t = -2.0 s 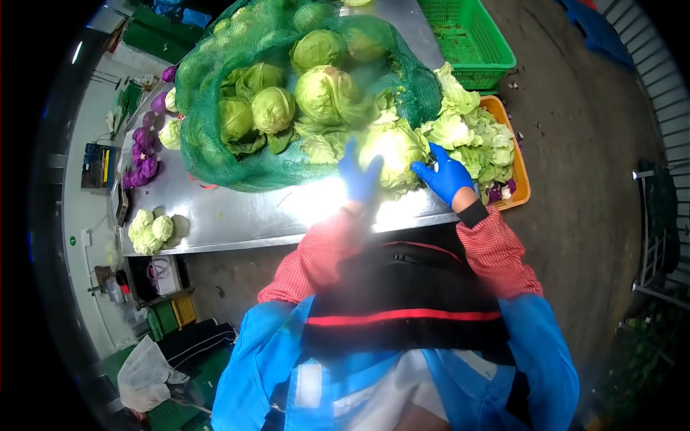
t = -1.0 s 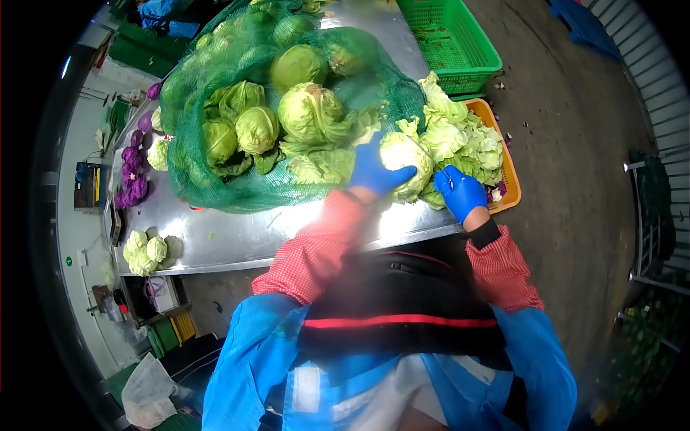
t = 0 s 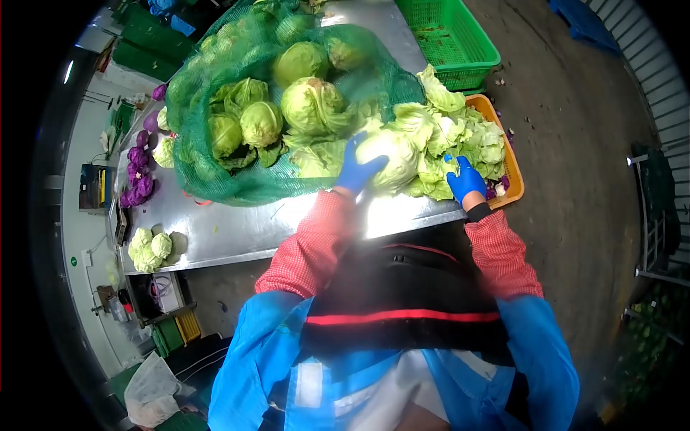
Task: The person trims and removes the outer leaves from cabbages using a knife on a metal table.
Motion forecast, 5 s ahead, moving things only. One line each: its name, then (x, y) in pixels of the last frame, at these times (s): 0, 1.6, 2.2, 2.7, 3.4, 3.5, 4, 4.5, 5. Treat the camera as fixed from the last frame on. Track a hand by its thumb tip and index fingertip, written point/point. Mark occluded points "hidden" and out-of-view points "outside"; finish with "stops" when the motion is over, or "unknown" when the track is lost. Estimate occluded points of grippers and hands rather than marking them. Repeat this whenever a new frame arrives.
pale green cabbage: (388, 159) (356, 182) (355, 189) (376, 167) (400, 160) (395, 162) (395, 167) (394, 159) (366, 177)
curved metal knife: hidden (389, 137) hidden hidden hidden hidden hidden (418, 159) hidden
left hand: (387, 159)/(367, 134) (367, 182)/(361, 151) (327, 166)/(341, 155) (376, 188)/(349, 153) (416, 182)/(382, 135) (414, 185)/(380, 137) (409, 192)/(378, 142) (400, 182)/(372, 135) (379, 198)/(346, 152)
right hand: (449, 174)/(456, 157) (396, 147)/(394, 145) (413, 148)/(423, 142) (396, 171)/(403, 141) (442, 154)/(448, 157) (440, 145)/(450, 142) (404, 162)/(424, 148) (420, 182)/(427, 173) (383, 160)/(402, 155)

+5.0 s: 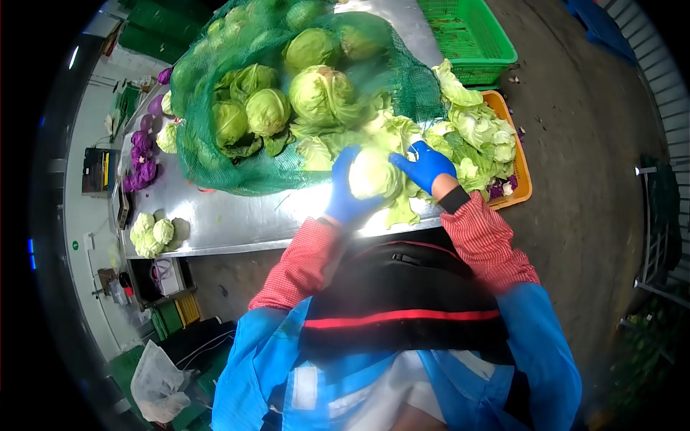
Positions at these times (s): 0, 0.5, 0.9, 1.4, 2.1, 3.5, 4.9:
pale green cabbage: (375, 176) (371, 175) (360, 156) (379, 142) (385, 162) (410, 153) (385, 142)
curved metal knife: hidden hidden hidden (411, 128) (440, 129) hidden (425, 115)
pile of loose cabbage leaves: (455, 145) (444, 147) (439, 156) (452, 149) stops
left hand: (388, 198)/(355, 148) (380, 195)/(349, 150) (326, 161)/(357, 146) (351, 139)/(388, 141) (340, 145)/(385, 138) (422, 166)/(387, 126) (384, 159)/(389, 127)
right hand: (394, 158)/(414, 153) (395, 154)/(410, 146) (435, 142)/(455, 129) (417, 151)/(425, 134) (426, 155)/(426, 144) (446, 142)/(454, 142) (410, 150)/(429, 108)

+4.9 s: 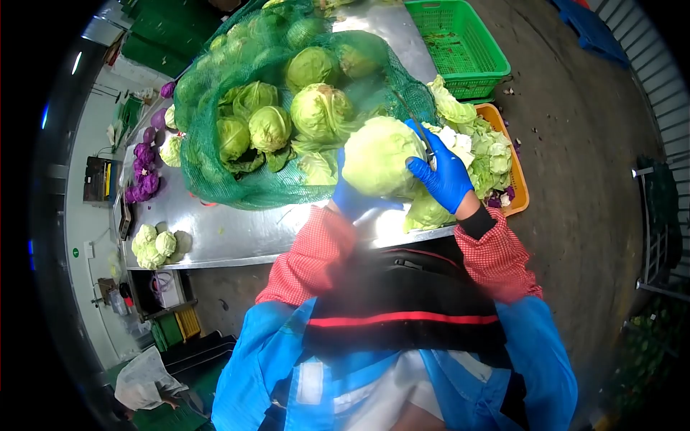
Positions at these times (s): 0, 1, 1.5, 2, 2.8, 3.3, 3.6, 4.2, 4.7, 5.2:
pale green cabbage: (383, 157) (355, 168) (374, 166) (396, 179) (402, 171) (390, 186) (380, 165) (376, 162) stops
curved metal knife: (419, 130) (416, 134) (402, 133) hidden hidden hidden hidden hidden (443, 130) (431, 149)
left hand: (382, 173)/(386, 143) (358, 185)/(353, 148) (381, 197)/(351, 150) (398, 183)/(376, 149) (414, 179)/(382, 141) (392, 197)/(371, 153) (387, 187)/(354, 140) (338, 162)/(378, 149) (333, 160)/(372, 144) (342, 163)/(373, 146)
right hand: (406, 164)/(423, 124) (412, 161)/(401, 156) (398, 168)/(401, 141) (430, 184)/(433, 182) (438, 151)/(442, 154) (415, 156)/(426, 146) (399, 163)/(416, 140) (411, 170)/(439, 128) (429, 158)/(432, 137) (425, 185)/(423, 175)

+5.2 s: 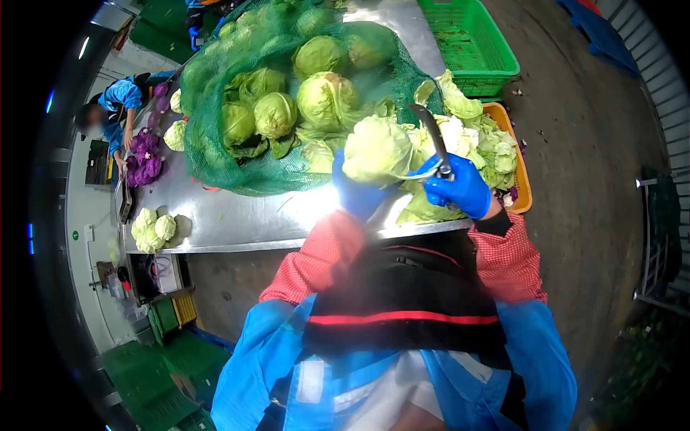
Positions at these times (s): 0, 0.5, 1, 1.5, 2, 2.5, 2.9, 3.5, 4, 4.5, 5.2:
pale green cabbage: (377, 151) (384, 147) (395, 145) (386, 161) (385, 176) (375, 168) (375, 159) (372, 159) (348, 183) (199, 216) (170, 232)
curved metal knife: (437, 141) (400, 141) (421, 136) (409, 156) (429, 132) (477, 131) (379, 151) (467, 142) (371, 153) (331, 164) (367, 152)
left hand: (346, 151)/(378, 136) (376, 157)/(389, 139) (362, 154)/(381, 144) (370, 159)/(374, 144) (358, 177)/(380, 161) (348, 169)/(381, 156) (341, 162)/(385, 151) (332, 159)/(385, 147) (313, 178)/(333, 162) (179, 218)/(180, 221) (172, 196)/(155, 199)
right hand: (429, 177)/(427, 167) (400, 170)/(422, 125) (393, 181)/(437, 121) (414, 168)/(420, 138) (414, 169)/(416, 153) (458, 160)/(457, 152) (382, 188)/(407, 126) (457, 151)/(467, 143) (371, 173)/(368, 162) (336, 193)/(332, 191) (354, 172)/(355, 163)

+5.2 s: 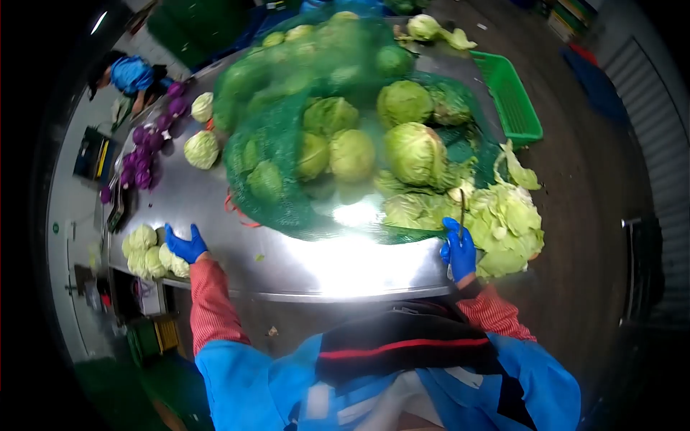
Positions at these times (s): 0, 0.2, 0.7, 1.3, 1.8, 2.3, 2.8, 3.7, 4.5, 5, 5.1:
large green cabbage: (415, 154) (415, 154) (413, 150) (414, 159) (490, 210) (484, 212) (497, 210) (481, 224) (478, 230) (464, 244) (481, 236)
curved metal knife: (461, 214) (470, 219) hidden hidden (507, 262) (517, 218) (518, 229) (518, 250) hidden hidden hidden
pile of loose cabbage leaves: (503, 226) (506, 226) (542, 200) (535, 206) stops
left hand: (196, 224)/(172, 224) (320, 183)/(310, 158) (422, 155)/(393, 128) (412, 151)/(388, 137) (497, 227)/(476, 178) (494, 217)/(470, 180) (513, 219)/(492, 179) (490, 210)/(470, 186) (495, 223)/(479, 195) (461, 251)/(439, 222) (477, 244)/(453, 214)
right hand: (448, 233)/(446, 224) (461, 235)/(459, 225) (525, 203)/(528, 191) (441, 169)/(440, 157) (503, 228)/(497, 232) (514, 236)/(511, 229) (508, 228)/(507, 229) (520, 266)/(523, 264) (497, 209)/(504, 189) (538, 201)/(541, 193) (542, 203)/(553, 188)

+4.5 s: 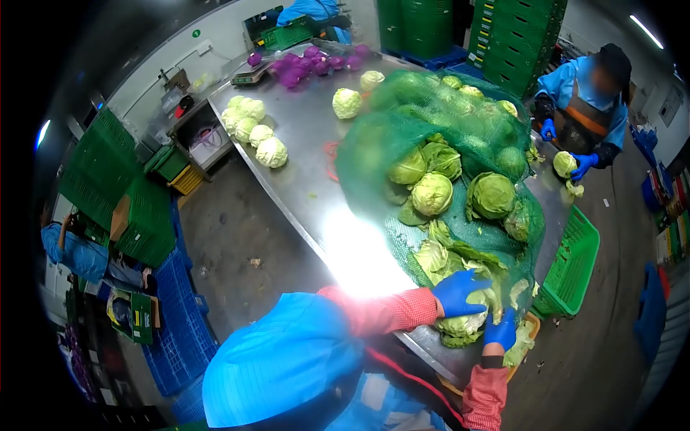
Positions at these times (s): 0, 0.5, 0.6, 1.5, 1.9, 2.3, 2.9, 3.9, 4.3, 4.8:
large green cabbage: (466, 309) (449, 313) (465, 317) (474, 324) (475, 326) (480, 314) (479, 325) (488, 315) (488, 317) (488, 310)
dark green outer cabbage leaves: hidden (523, 308) (533, 319) hidden hidden hidden hidden hidden hidden hidden
left hand: (481, 311)/(488, 284) (441, 309)/(446, 281) (456, 314)/(460, 283) (470, 328)/(482, 290) (481, 322)/(491, 299) (476, 322)/(462, 300) (475, 330)/(501, 301) (491, 317)/(502, 285) (488, 317)/(506, 288) (491, 310)/(505, 286)
right hand: (492, 315)/(509, 306) (525, 333)/(533, 331) (527, 341)/(544, 339) (482, 334)/(506, 322) (486, 348)/(499, 342) (497, 333)/(515, 330) (495, 337)/(505, 333) (502, 352)/(502, 352) (521, 344)/(519, 344) (500, 347)/(498, 350)

